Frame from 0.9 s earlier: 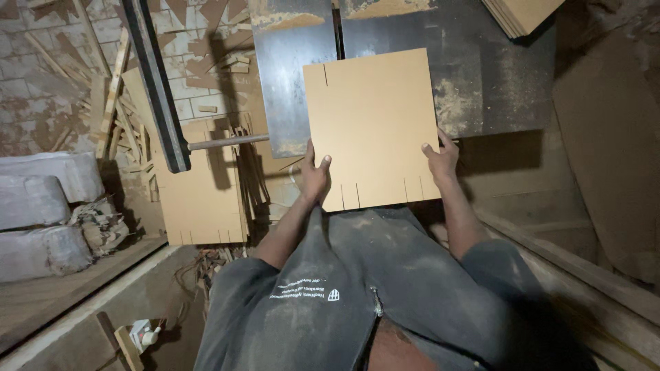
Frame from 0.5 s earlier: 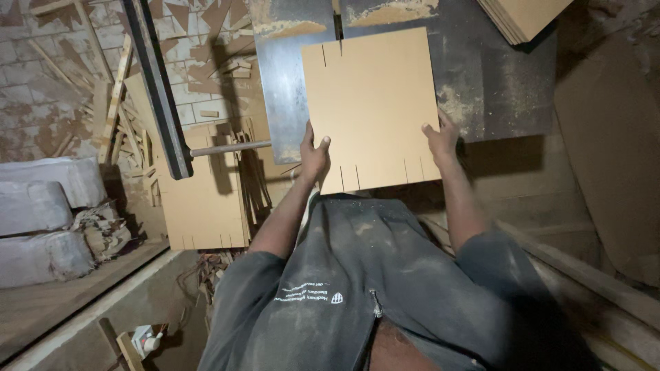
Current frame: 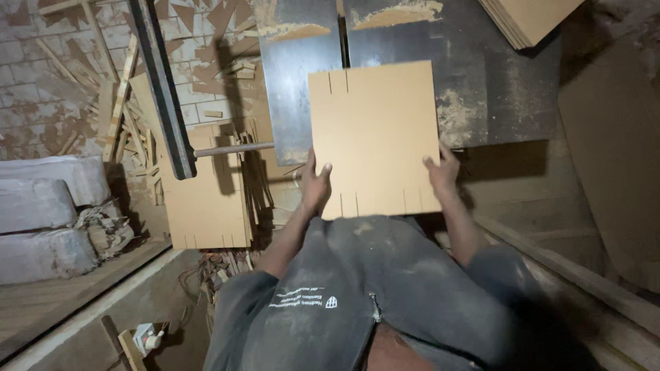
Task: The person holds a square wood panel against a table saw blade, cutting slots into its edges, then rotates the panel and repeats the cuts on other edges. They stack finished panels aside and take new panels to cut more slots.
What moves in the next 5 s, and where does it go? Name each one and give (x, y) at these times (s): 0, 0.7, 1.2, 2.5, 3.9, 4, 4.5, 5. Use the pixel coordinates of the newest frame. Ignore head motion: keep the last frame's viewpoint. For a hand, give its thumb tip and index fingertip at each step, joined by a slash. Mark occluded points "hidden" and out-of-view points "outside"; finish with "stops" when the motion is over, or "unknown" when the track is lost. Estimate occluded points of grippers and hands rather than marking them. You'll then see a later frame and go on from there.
slotted tan wood panel: (375, 141) (335, 144) (329, 129) (317, 141) (301, 123) (306, 126) (317, 119) (314, 120)
left hand: (330, 165)/(318, 142) (293, 171)/(282, 151) (288, 155)/(273, 133) (274, 169)/(259, 147) (270, 125)/(227, 115) (264, 129)/(229, 105) (264, 124)/(246, 103) (272, 126)/(255, 108)
right hand: (422, 154)/(434, 133) (387, 156)/(395, 135) (380, 140)/(389, 120) (365, 152)/(375, 132) (348, 118)/(315, 117) (359, 128)/(326, 126) (415, 130)/(430, 111) (389, 144)/(405, 133)

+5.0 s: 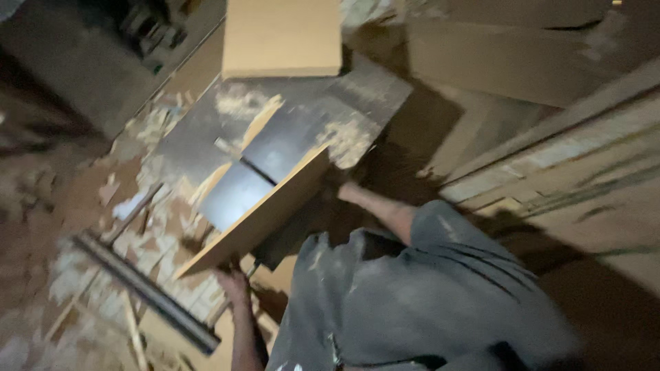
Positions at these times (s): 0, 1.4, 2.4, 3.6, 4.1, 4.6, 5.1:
slotted tan wood panel: (258, 217) (317, 167) (310, 185) (282, 218) (260, 206) (273, 233) (256, 232)
left hand: (234, 247)/(214, 247) (291, 206)/(269, 202) (284, 227)/(261, 226) (252, 261)/(230, 260) (233, 247)/(211, 241) (243, 278)/(222, 276) (225, 274)/(203, 273)
right hand: (319, 186)/(323, 170) (345, 136)/(344, 118) (339, 153)/(336, 133) (316, 182)/(310, 165) (289, 169)/(285, 149) (313, 197)/(308, 179) (288, 192)/(283, 173)

